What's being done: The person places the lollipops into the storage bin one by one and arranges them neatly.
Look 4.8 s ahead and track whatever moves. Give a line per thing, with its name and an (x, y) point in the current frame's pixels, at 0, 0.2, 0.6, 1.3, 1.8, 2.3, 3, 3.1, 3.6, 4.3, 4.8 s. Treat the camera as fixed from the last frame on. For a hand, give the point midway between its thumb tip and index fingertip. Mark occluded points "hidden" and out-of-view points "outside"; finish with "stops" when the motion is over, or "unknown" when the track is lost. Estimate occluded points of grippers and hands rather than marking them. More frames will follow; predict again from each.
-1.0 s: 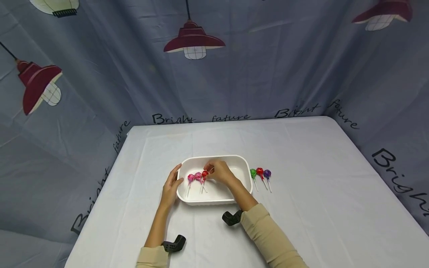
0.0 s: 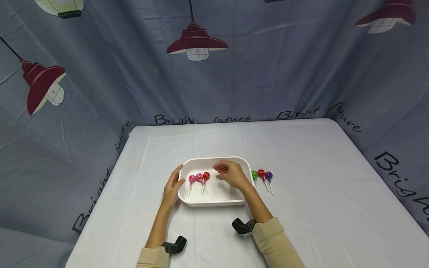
purple lollipop: (269, 176) (269, 176) (269, 176) (269, 176) (268, 175) (269, 176) (270, 175) (270, 175) (266, 169) (249, 164) (232, 162)
right hand: (220, 172) (225, 169) (252, 158) (274, 165) (273, 173) (273, 175) (274, 174) (274, 174) (272, 169) (253, 163) (236, 162)

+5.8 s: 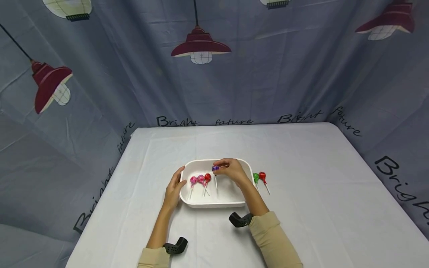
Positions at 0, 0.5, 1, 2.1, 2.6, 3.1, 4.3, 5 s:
purple lollipop: (215, 168) (214, 170) (214, 174) (214, 176) stops
right hand: (219, 168) (218, 171) (218, 175) (219, 177) (219, 177) (218, 178) (226, 171) (265, 158)

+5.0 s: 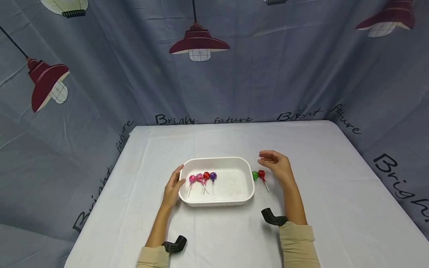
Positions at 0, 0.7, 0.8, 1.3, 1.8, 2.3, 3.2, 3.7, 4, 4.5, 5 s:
red lollipop: (261, 174) (261, 174) (261, 174) (262, 174) (261, 174) (263, 174) (267, 160) (255, 152) (241, 153) (227, 159) (221, 164)
right hand: (264, 157) (267, 170) (267, 171) (266, 173) (266, 174) (268, 174) (273, 161) (262, 153) (246, 153) (233, 159) (226, 164)

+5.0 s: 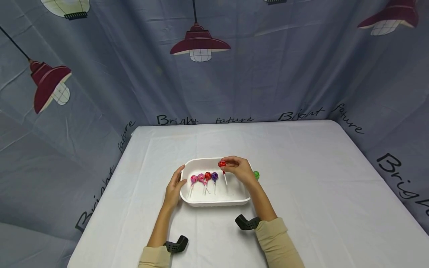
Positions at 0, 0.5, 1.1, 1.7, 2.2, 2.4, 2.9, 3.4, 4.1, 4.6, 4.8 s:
red lollipop: (222, 165) (221, 169) (221, 173) (221, 175) stops
right hand: (227, 164) (227, 169) (226, 173) (226, 176) (226, 177) (227, 176) (227, 176) (232, 169) (260, 155) (264, 166) (262, 170)

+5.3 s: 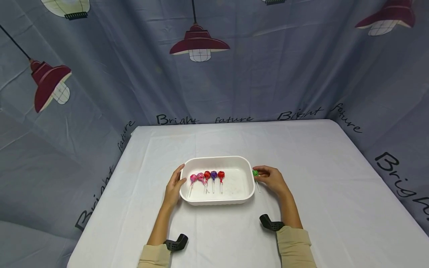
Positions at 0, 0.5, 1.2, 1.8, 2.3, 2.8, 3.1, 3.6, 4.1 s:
green lollipop: (255, 173) (255, 173) (256, 174) (263, 170) (263, 160) (249, 156) (240, 162) (232, 167) (229, 168)
right hand: (259, 173) (259, 174) (261, 174) (268, 170) (269, 160) (253, 157) (245, 162) (237, 167) (233, 168)

